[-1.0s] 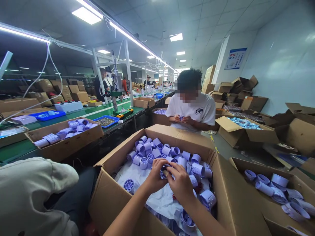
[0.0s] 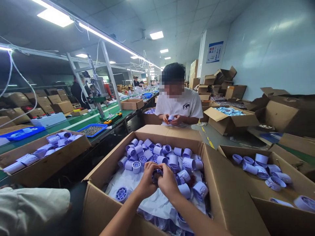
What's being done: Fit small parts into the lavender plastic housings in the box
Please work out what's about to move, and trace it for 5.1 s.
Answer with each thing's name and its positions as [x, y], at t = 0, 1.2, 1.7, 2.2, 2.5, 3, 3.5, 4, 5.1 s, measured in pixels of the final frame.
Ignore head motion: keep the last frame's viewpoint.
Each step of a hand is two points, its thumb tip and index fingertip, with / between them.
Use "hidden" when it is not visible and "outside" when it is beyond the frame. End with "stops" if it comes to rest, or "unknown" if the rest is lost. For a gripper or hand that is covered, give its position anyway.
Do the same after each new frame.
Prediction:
lavender plastic housing: [157, 176] hidden [247, 159] stops
lavender plastic housing: [122, 194] [121, 193] [142, 162] [144, 170] [149, 188] [144, 188] [144, 186] [146, 171] [145, 170]
small wired circuit board: hidden hidden hidden hidden [163, 174] [169, 171] [171, 170] [171, 167] [160, 175]
left hand: [156, 181]/[161, 171] [129, 196]/[132, 187] [145, 167]/[145, 153] [149, 179]/[150, 162] [148, 194]/[159, 174] [139, 195]/[155, 182] [138, 195]/[151, 181] [145, 182]/[151, 166] [151, 174]/[148, 165]
right hand: [161, 177]/[156, 169] [211, 157]/[210, 158] unknown

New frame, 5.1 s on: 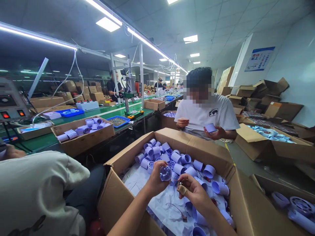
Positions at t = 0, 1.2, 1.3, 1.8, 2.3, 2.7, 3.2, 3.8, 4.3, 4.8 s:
lavender plastic housing: [165, 174] [171, 182] [171, 182] [169, 181] [171, 184] [172, 183] [176, 183] [186, 181] [239, 210] outside
lavender plastic housing: hidden hidden hidden hidden hidden hidden hidden hidden [184, 184] [171, 173]
small wired circuit board: [180, 185] [172, 183] [171, 183] [175, 183] [173, 184] [174, 183] hidden hidden hidden hidden
left hand: [167, 180]/[166, 169] [174, 184]/[175, 174] [175, 184]/[175, 175] [177, 184]/[175, 174] [177, 187]/[178, 177] [178, 187]/[177, 176] [175, 189]/[180, 180] [178, 190]/[179, 175] [186, 206]/[195, 195] [173, 172]/[175, 169]
right hand: [179, 186]/[178, 183] [176, 180]/[171, 179] [176, 180]/[172, 179] [177, 182]/[174, 179] [174, 182]/[174, 183] [176, 181]/[177, 182] [173, 181]/[172, 173] [185, 178]/[185, 172] [295, 195]/[296, 195] unknown

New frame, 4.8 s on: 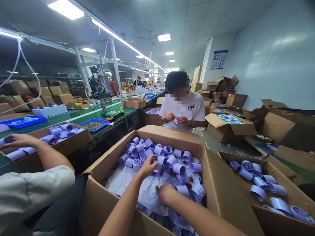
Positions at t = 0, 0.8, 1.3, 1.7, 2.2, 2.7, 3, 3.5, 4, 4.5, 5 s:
lavender plastic housing: [155, 167] [153, 190] [154, 180] [148, 171] [147, 170] [148, 166] [147, 163] [149, 163] [150, 165] [155, 172] [149, 164]
small wired circuit board: hidden [161, 175] [160, 168] [160, 171] [161, 169] [168, 161] [167, 163] [172, 166] [173, 164] [167, 169] [168, 168]
left hand: [157, 166]/[159, 162] [163, 176]/[163, 181] [157, 166]/[162, 165] [148, 156]/[155, 158] [146, 155]/[152, 157] [148, 157]/[149, 160] [156, 166]/[147, 156] [155, 167]/[149, 156] [153, 175]/[153, 160] [163, 186]/[158, 164] [148, 170]/[152, 158]

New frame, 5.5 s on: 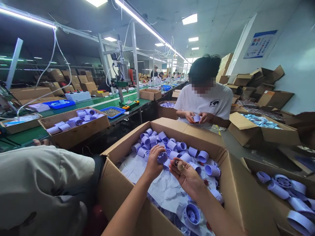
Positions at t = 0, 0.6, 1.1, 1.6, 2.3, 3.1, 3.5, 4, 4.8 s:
lavender plastic housing: [162, 157] [163, 158] [165, 160] [167, 162] [170, 165] [172, 170] [169, 169] [173, 169] [299, 204]
left hand: [158, 161]/[166, 152] [158, 161]/[167, 154] [163, 165]/[169, 155] [166, 166]/[172, 156] [169, 170]/[174, 160] [168, 175]/[175, 166] [168, 173]/[173, 166] [174, 176]/[176, 168] [191, 235]/[199, 215]
right hand: [179, 163]/[174, 159] [179, 161]/[174, 158] [173, 162]/[171, 160] [170, 166]/[171, 162] [173, 165]/[171, 163] [170, 169]/[173, 162] [169, 169]/[169, 161] [172, 171]/[174, 163] [304, 200]/[299, 201]

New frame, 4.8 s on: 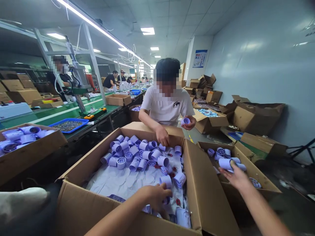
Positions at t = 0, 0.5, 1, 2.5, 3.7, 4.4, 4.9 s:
lavender plastic housing: hidden hidden [144, 176] [140, 174] [134, 175] [139, 163] [136, 160]
small wired circuit board: hidden hidden hidden [147, 165] [150, 166] [149, 162] [154, 164]
left hand: [166, 222]/[172, 201] [162, 195]/[166, 187] [146, 175]/[150, 173] [142, 158]/[145, 163] [137, 157]/[142, 163] [144, 161]/[138, 156] [139, 166]/[138, 154]
right hand: [227, 160]/[225, 162] [172, 198]/[176, 193] [167, 200]/[177, 194] [144, 168]/[148, 165] [151, 168]/[150, 167] [151, 162]/[150, 160] [154, 164]/[154, 160]

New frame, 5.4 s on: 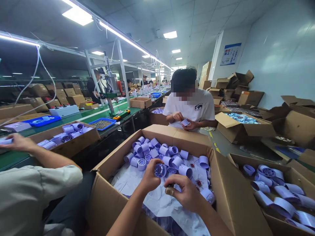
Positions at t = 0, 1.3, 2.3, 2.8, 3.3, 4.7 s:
lavender plastic housing: [159, 170] [167, 179] [169, 181] [171, 185] [170, 179] [248, 172]
small wired circuit board: [170, 186] [168, 179] hidden hidden hidden hidden
left hand: [156, 181]/[163, 166] [162, 190]/[171, 175] [162, 193]/[175, 180] [162, 198]/[175, 189] [162, 190]/[174, 173] [180, 199]/[191, 191]
right hand: [164, 190]/[162, 190] [171, 181]/[165, 178] [173, 180]/[167, 183] [178, 188]/[173, 181] [168, 180]/[166, 164] [242, 161]/[244, 164]

